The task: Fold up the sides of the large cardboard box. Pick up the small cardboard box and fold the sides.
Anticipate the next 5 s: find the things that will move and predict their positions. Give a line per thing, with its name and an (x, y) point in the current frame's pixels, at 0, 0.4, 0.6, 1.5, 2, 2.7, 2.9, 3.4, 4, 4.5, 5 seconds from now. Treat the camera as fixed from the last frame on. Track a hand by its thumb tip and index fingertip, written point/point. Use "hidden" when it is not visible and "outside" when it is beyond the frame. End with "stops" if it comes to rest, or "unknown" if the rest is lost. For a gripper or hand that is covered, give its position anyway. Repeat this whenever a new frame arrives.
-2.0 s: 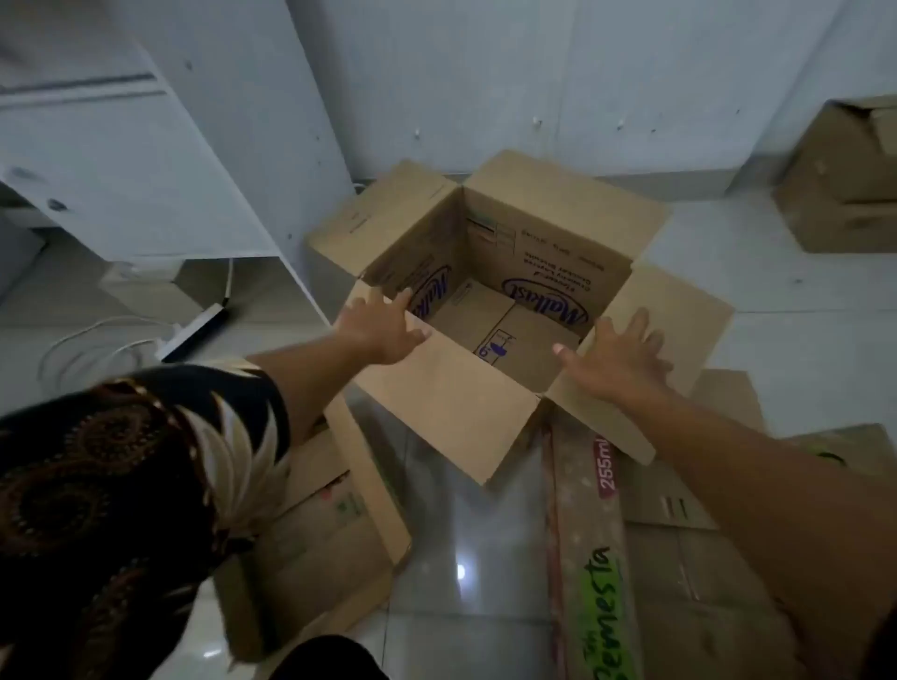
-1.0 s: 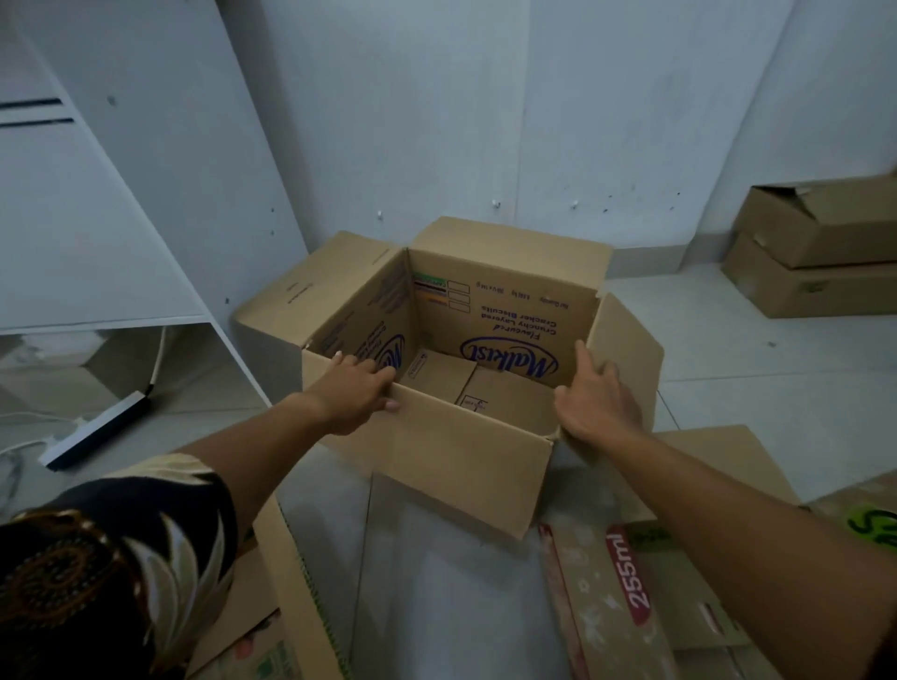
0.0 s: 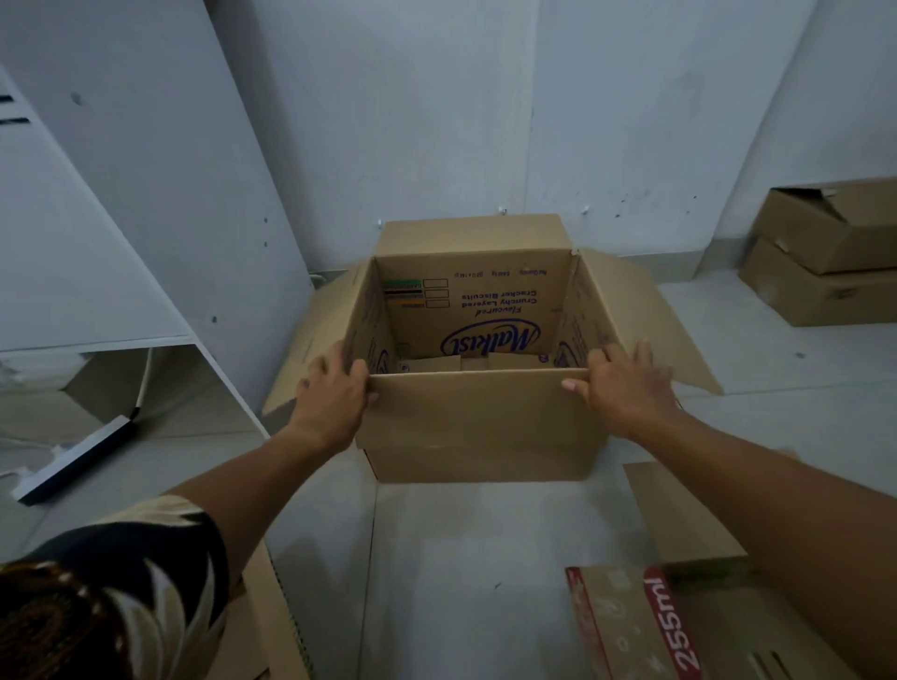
large Malkist cardboard box: (479, 351) (478, 349) (484, 357) (489, 378) (489, 387) stops
Teh Semesta printed cardboard box: (729, 617) (729, 617) (729, 617) (729, 617) outside outside outside outside outside outside hidden
left hand: (374, 393)/(354, 383) (376, 398)/(357, 389) (378, 411)/(357, 394) (443, 437)/(455, 400) (736, 625)/(727, 554) (729, 675)/(735, 583) outside/(754, 600) outside/(735, 675) outside outside outside
right hand: (565, 376)/(593, 372) (572, 383)/(604, 383) (581, 395)/(614, 394) (603, 439)/(637, 367) (822, 664)/outside outside outside outside outside outside outside/(431, 678)

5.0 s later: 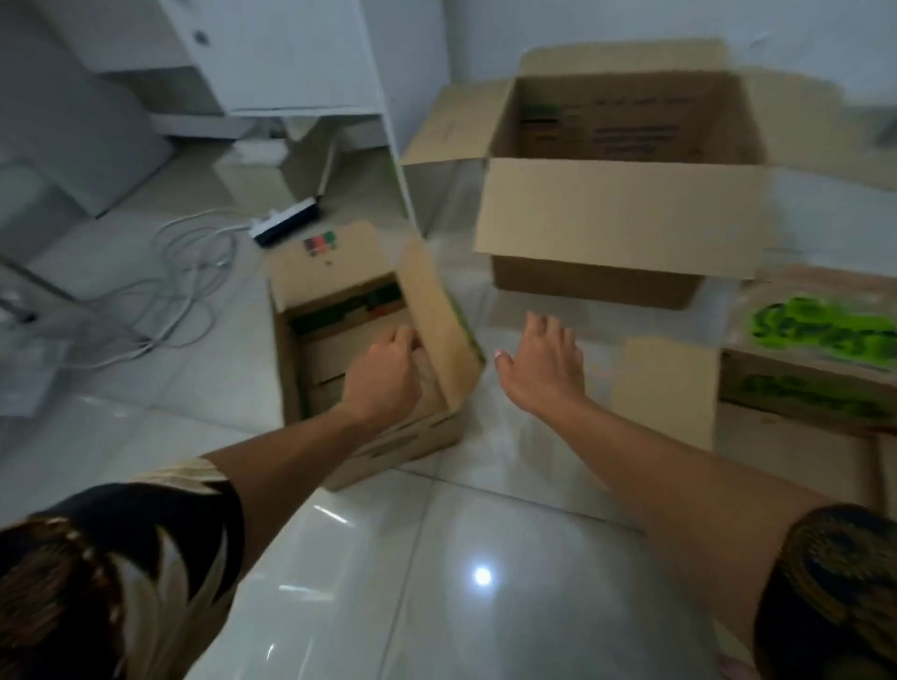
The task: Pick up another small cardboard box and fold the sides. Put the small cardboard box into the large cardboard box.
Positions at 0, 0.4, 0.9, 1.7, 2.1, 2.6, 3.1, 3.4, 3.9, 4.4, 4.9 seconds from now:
Teh Semesta printed cardboard box: (799, 414) (799, 414) (799, 414) (799, 414) (799, 414) (799, 414) (895, 520) (873, 522) (896, 529) outside outside
small cardboard box with green trim: (367, 358) (344, 362) (353, 356) (378, 366) (379, 389) (399, 335) stops
left hand: (414, 358)/(417, 342) (282, 385)/(266, 362) (271, 396)/(242, 368) (333, 432)/(346, 423) (388, 473)/(376, 460) (500, 371)/(481, 372) (743, 490)/(687, 432) (741, 488)/(683, 439) (682, 407)/(626, 398) (791, 410)/(774, 374) outside
right hand: (500, 348)/(534, 320) (404, 321)/(447, 325) (448, 328)/(446, 329) (456, 344)/(510, 298) (519, 362)/(533, 334) (551, 338)/(574, 333) outside outside outside outside outside

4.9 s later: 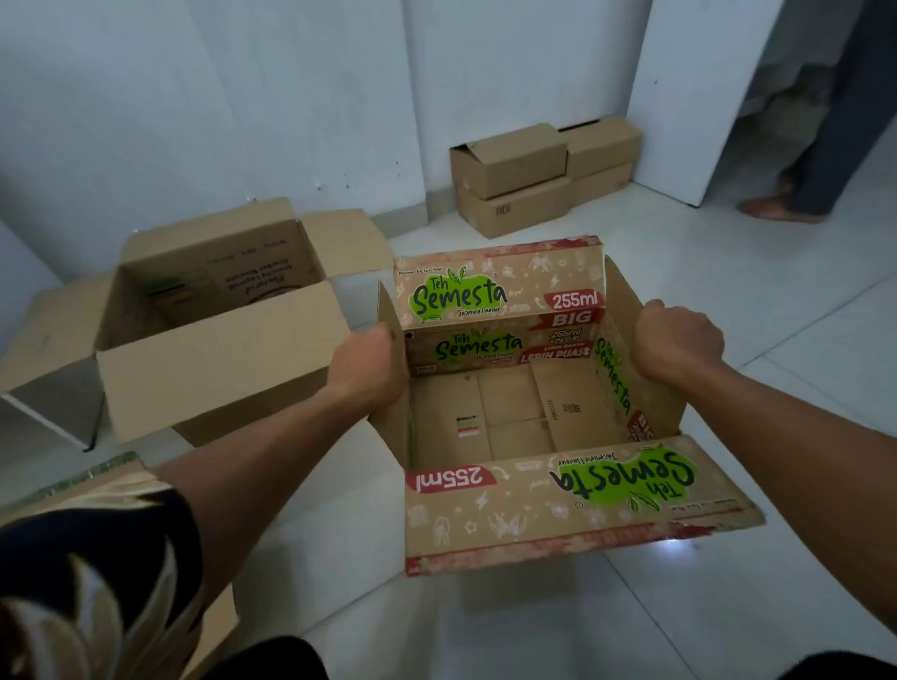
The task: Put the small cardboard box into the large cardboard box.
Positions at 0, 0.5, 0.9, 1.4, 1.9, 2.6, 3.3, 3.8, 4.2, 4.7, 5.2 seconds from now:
Teh Semesta printed cardboard box: (521, 407) (441, 167) (252, 113) (157, 136) (168, 179) (205, 245) (225, 266) (223, 276) (234, 294) (247, 310) (260, 330)
left hand: (385, 360)/(385, 340) (218, 145)/(226, 130) outside outside (2, 181)/(11, 166) (103, 274)/(100, 263) (145, 315)/(138, 295) (212, 320)/(196, 329) (208, 313)/(188, 295) (208, 346)/(184, 314) (236, 391)/(239, 377)
right hand: (661, 335)/(666, 314) (576, 117)/(579, 125) (446, 35)/(441, 38) (309, 81)/(309, 91) (289, 124)/(292, 128) (297, 215)/(302, 213) (307, 256)/(306, 253) (256, 307)/(280, 306) (266, 301)/(263, 275) (281, 317)/(270, 280) (302, 376)/(305, 357)

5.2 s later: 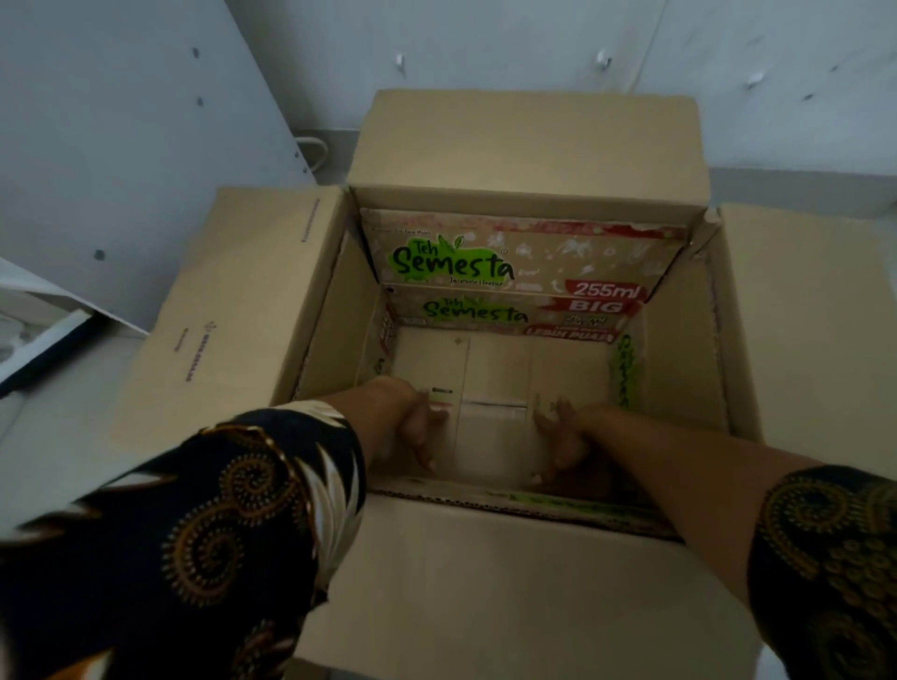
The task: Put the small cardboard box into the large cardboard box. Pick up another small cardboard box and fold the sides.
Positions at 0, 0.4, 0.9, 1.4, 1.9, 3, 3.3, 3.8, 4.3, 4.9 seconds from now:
large Malkist cardboard box: (512, 407) (512, 407) (499, 359) (514, 404) stops
Teh Semesta printed cardboard box: (505, 367) (499, 360) (497, 314) (534, 236) stops
small cardboard box with green trim: (193, 677) (193, 677) (193, 677) (193, 677) outside outside outside outside outside (508, 369)
left hand: (432, 467)/(441, 401) (447, 474)/(438, 418) (535, 548)/(470, 535) outside outside outside outside unknown
right hand: (530, 485)/(539, 407) (503, 483)/(524, 462) (516, 559)/(551, 512) outside outside outside outside unknown

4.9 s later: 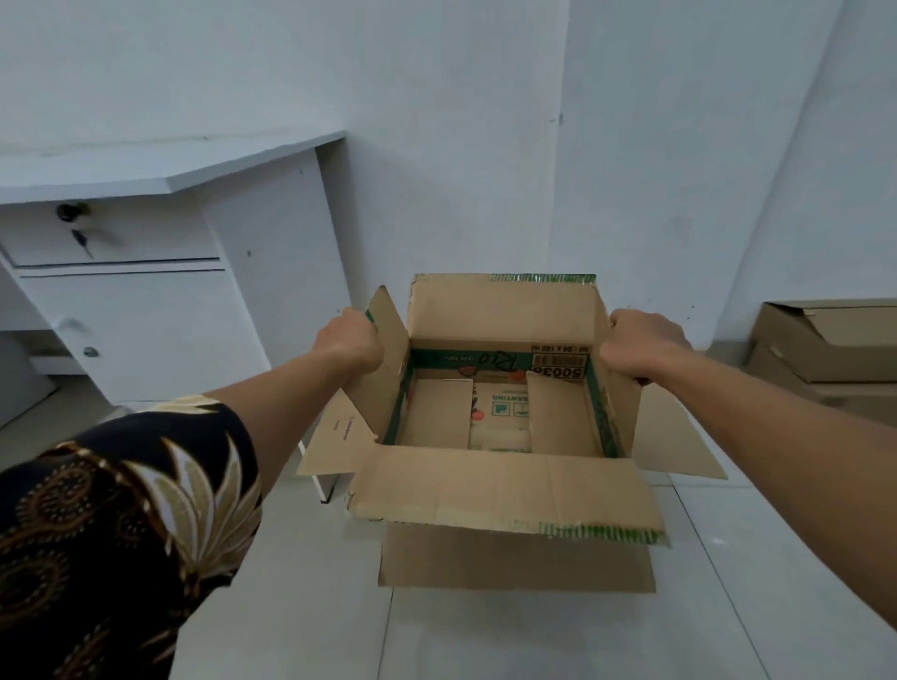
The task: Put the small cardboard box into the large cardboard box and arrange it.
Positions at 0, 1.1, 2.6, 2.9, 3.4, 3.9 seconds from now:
small cardboard box with green trim: (502, 407) (501, 426) (499, 457) (499, 456) (497, 454) (497, 438)
left hand: (363, 341)/(356, 335) (408, 407)/(405, 400) (461, 382)/(476, 363) (456, 395)/(476, 364) (497, 506)/(479, 520) (425, 466)/(419, 461)
right hand: (621, 353)/(611, 355) (588, 404)/(589, 397) (537, 404)/(534, 389) (556, 451)/(558, 425) (520, 508)/(540, 520) (543, 475)/(567, 484)

